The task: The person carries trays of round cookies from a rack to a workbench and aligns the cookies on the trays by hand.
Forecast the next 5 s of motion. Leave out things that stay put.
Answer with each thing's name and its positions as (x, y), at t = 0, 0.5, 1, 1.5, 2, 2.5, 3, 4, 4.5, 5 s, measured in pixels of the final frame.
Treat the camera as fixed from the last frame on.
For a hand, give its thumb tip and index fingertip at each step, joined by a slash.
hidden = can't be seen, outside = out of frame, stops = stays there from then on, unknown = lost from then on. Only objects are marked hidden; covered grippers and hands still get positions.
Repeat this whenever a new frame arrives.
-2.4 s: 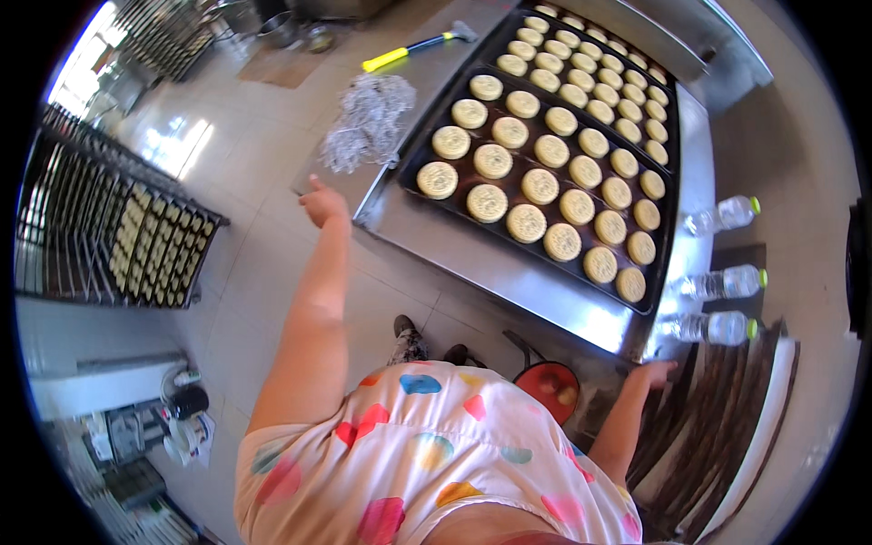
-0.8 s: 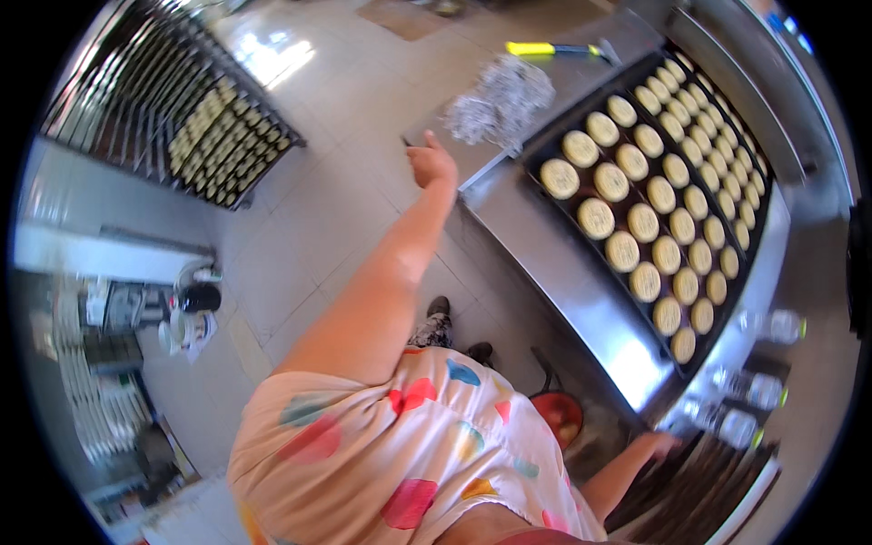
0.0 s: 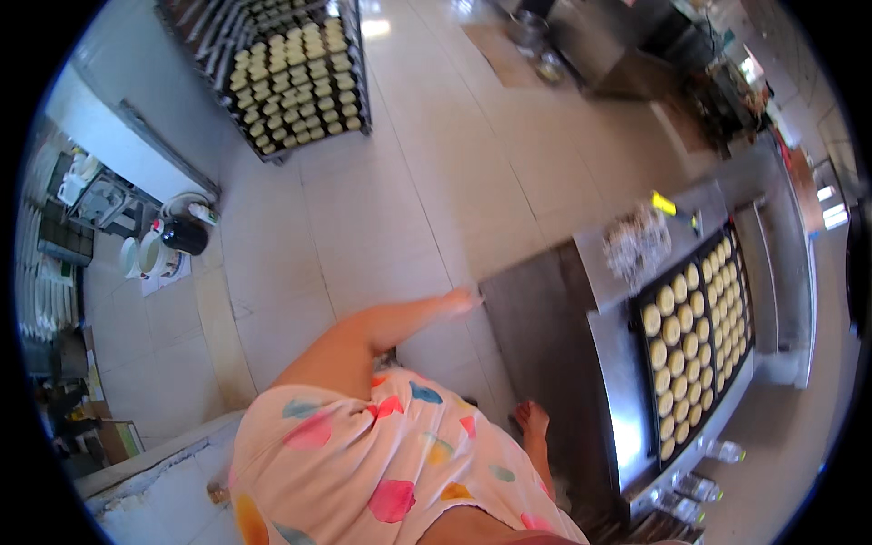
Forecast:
black baking tray of round cookies: (287, 61) (287, 61) (287, 61) (287, 61) (298, 43) (302, 57) (303, 59) (328, 153) (547, 337) (606, 393)
left hand: (485, 303)/(479, 304) (305, 256)/(310, 260) (287, 168)/(291, 172) (251, 114)/(253, 117) (258, 76)/(259, 77) (243, 95)/(247, 100) (238, 73)/(235, 90) (218, 137)/(228, 156) (422, 184)/(430, 198) (581, 273)/(563, 283)
right hand: (530, 408)/(525, 407) (465, 286)/(467, 289) (438, 168)/(438, 173) (363, 74)/(362, 80) (344, 45)/(345, 48) (355, 52)/(355, 55) (370, 42)/(376, 56) (443, 196)/(434, 233) (582, 483)/(556, 473) (600, 512)/(575, 509)

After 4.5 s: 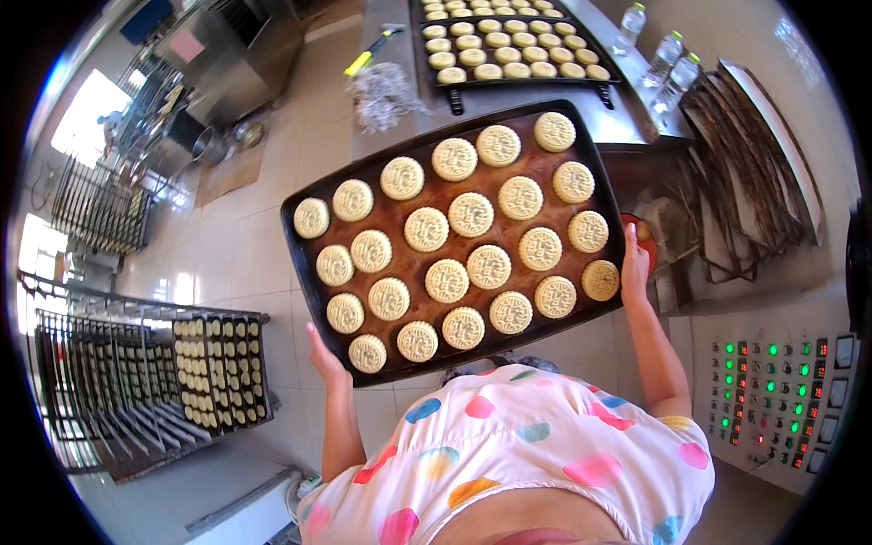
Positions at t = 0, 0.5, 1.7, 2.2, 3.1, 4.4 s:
black baking tray of round cookies: (461, 243) (545, 184) (549, 146) (544, 159) (544, 159) (541, 147)
left hand: (308, 329)/(324, 320) (411, 196)/(423, 207) (444, 157)/(447, 171) (446, 158)/(448, 173) stops
right hand: (630, 227)/(616, 248) (682, 200)/(674, 223) (658, 150)/(656, 166) (591, 93)/(594, 76) (584, 90)/(585, 73) (541, 153)/(537, 131)

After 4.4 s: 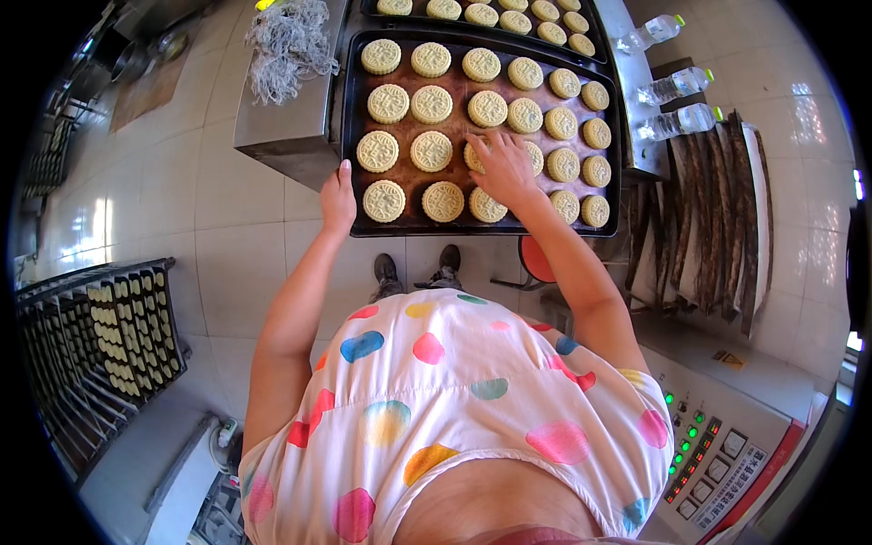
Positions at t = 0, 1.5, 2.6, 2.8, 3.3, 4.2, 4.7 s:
black baking tray of round cookies: (480, 134) (470, 135) (482, 130) (504, 131) (501, 132) (509, 90) (511, 103)
left hand: (344, 162)/(348, 172) (345, 166)/(350, 182) (343, 150)/(349, 161) (340, 149)/(345, 158) (331, 188)/(338, 197) (341, 124)/(337, 147) (350, 145)/(346, 167)
right hand: (474, 168)/(477, 138) (369, 122)/(378, 85) (544, 163)/(548, 154) (612, 213)/(618, 208) (621, 202)/(609, 207) (624, 166)/(615, 171) (630, 178)/(624, 182)

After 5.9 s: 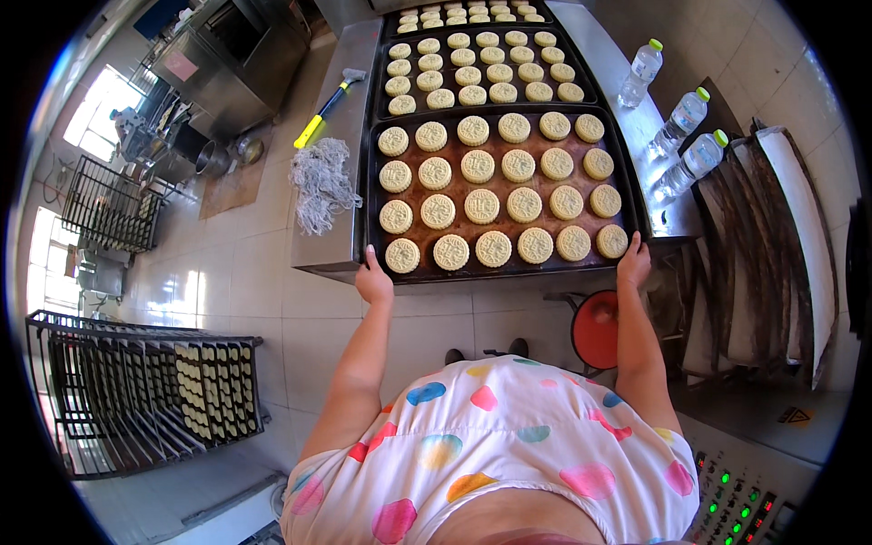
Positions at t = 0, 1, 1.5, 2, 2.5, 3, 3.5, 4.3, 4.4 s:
black baking tray of round cookies: (499, 191) (509, 179) (504, 176) (507, 171) (511, 173) (510, 174) (500, 199) (473, 232) (473, 232)
left hand: (370, 248)/(375, 265) (361, 236)/(380, 250) (359, 233)/(378, 243) (374, 239)/(393, 244) (386, 244)/(395, 245) (392, 246)/(400, 246) (415, 264)/(423, 264) (352, 426)/(359, 424) (343, 440)/(351, 438)
right hand: (637, 232)/(639, 242) (640, 221)/(633, 232) (635, 213)/(623, 222) (631, 223)/(618, 226) (618, 224)/(612, 226) (618, 229)/(616, 228) (631, 237)/(622, 239) (430, 341)/(431, 330) (389, 348)/(388, 340)

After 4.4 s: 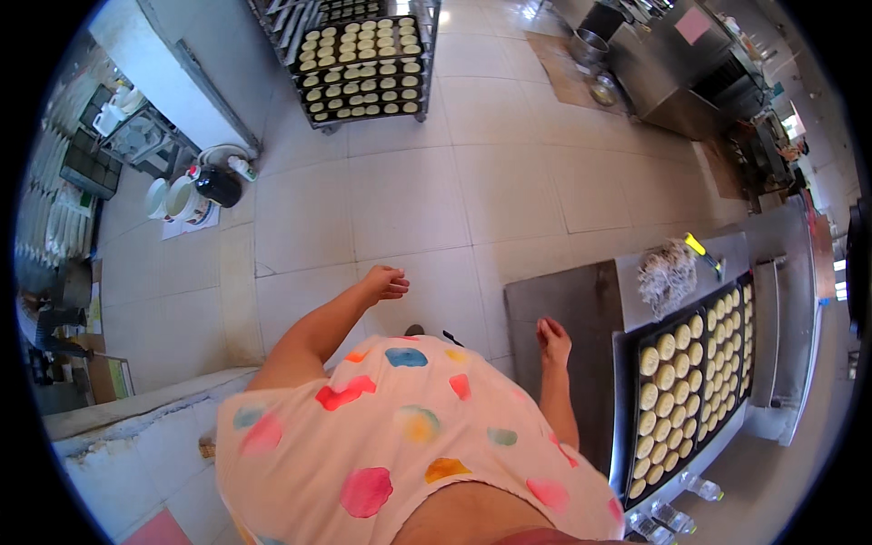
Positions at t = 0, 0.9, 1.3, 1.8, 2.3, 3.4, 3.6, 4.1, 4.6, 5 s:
black baking tray of round cookies: (357, 44) (357, 44) (357, 44) (357, 44) (353, 30) (357, 42) (358, 48) (352, 60) (409, 98) (519, 324)
left hand: (403, 270)/(403, 276) (318, 163)/(322, 172) (305, 102)/(307, 109) (309, 66)/(310, 70) (318, 59)/(317, 60) (293, 66)/(294, 84) (287, 76)/(289, 96) (268, 84)/(272, 105) (306, 68)/(312, 87) (433, 155)/(429, 173)
right hand: (542, 323)/(545, 318) (458, 116)/(459, 125) (423, 89)/(427, 95) (409, 68)/(416, 72) (404, 49)/(406, 50) (437, 51)/(439, 67) (443, 58)/(446, 76) (450, 88)/(451, 117) (503, 207)/(488, 238) (521, 467)/(502, 455)

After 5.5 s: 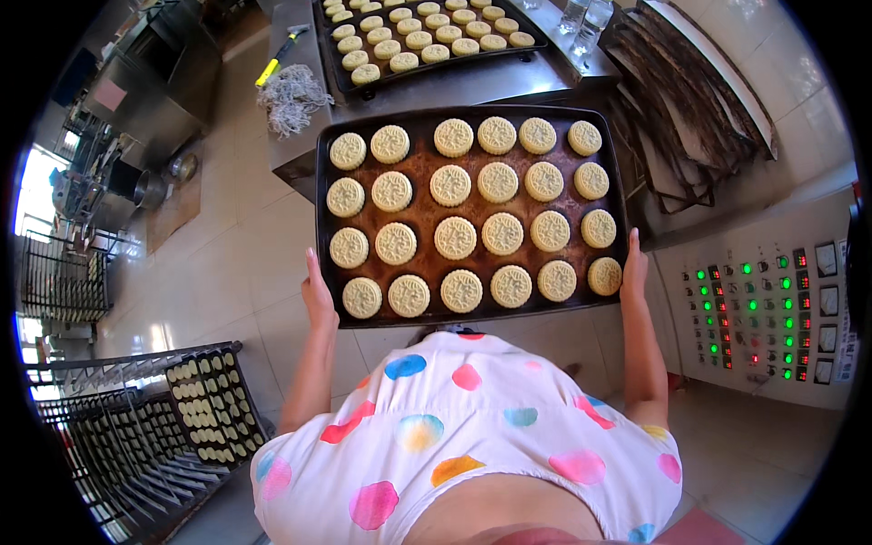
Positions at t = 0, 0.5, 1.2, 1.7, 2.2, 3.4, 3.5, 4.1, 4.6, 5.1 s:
black baking tray of round cookies: (473, 214) (469, 155) (499, 136) (494, 127) (482, 142) (487, 144) (488, 144) (490, 116) (483, 118) (482, 111)
left hand: (309, 255)/(328, 262) (330, 207)/(347, 217) (376, 216)/(391, 214) (370, 212)/(385, 206) (371, 215)/(385, 211) (368, 209)/(381, 208) (367, 206)/(382, 207) (367, 185)/(379, 189) (364, 194)/(375, 197) (360, 186)/(371, 195)
right hand: (637, 231)/(624, 244) (619, 169)/(615, 196) (608, 139)/(607, 152) (604, 132)/(609, 139) (454, 97)/(460, 73) (602, 111)/(607, 111) (616, 135)/(620, 145) (605, 131)/(605, 145) (599, 131)/(600, 147) (597, 124)/(597, 139)

